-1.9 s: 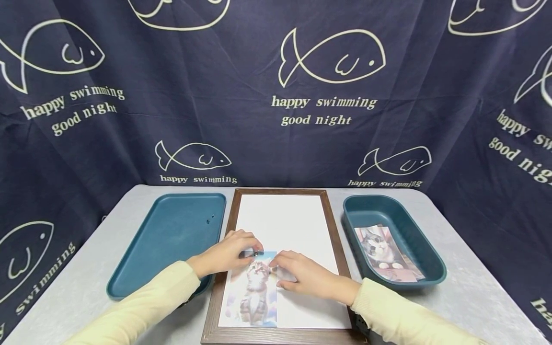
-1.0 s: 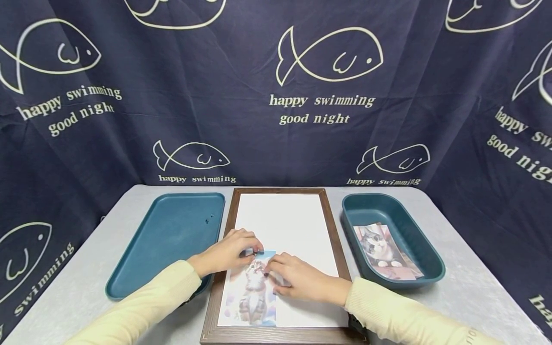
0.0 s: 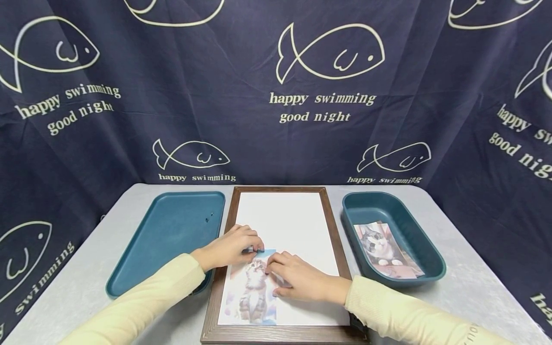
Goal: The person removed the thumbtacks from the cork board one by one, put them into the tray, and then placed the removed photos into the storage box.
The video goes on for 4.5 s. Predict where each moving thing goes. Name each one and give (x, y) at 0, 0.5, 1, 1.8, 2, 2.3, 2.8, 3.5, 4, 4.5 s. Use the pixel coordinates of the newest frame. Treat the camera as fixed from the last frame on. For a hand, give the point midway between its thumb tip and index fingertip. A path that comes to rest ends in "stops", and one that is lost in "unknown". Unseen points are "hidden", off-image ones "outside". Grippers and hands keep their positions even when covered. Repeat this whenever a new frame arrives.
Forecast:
left hand: (263, 255) (264, 255) (264, 254) (263, 254) (263, 254) (262, 253) (262, 251) (257, 244) (243, 234) (227, 227)

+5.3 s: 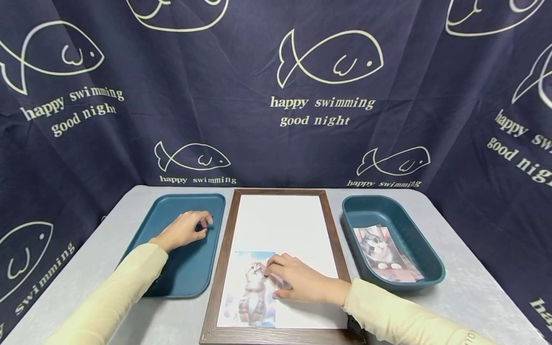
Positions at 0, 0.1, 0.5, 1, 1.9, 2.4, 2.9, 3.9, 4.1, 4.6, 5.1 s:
left hand: (212, 229) (211, 230) (211, 231) (213, 231) (231, 233) (241, 241) (249, 250) (250, 258) stops

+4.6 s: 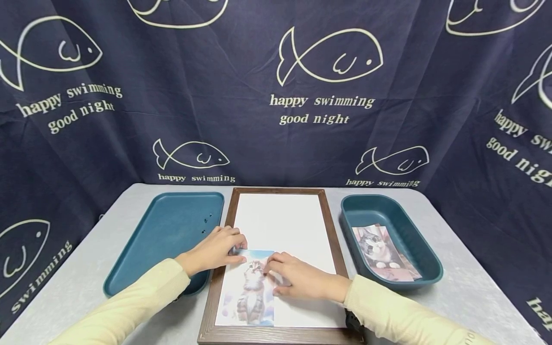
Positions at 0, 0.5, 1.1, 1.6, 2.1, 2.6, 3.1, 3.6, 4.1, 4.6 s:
tabby kitten photo with blue sky: (248, 287) (249, 287) (249, 286) (249, 286) (249, 285) (250, 284) (249, 283) (249, 283) (249, 282) (250, 275)
left hand: (249, 257) (249, 257) (248, 257) (248, 255) (250, 254) (249, 253) (249, 252) (249, 251) (248, 249) (249, 242)
right hand: (273, 285) (281, 274) (298, 257) (314, 244) (331, 233) (349, 224) (373, 220) (396, 219) (414, 219) (419, 224)

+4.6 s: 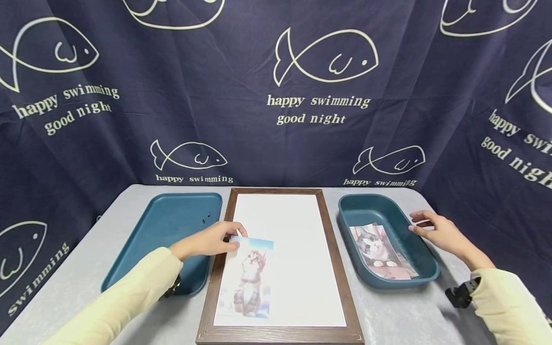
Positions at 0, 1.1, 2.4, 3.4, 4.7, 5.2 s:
tabby kitten photo with blue sky: (248, 275) (266, 250) (314, 222) (358, 215) (375, 239) (378, 246)
left hand: (247, 242) (263, 220) (306, 195) (342, 188) (365, 210) (368, 217)

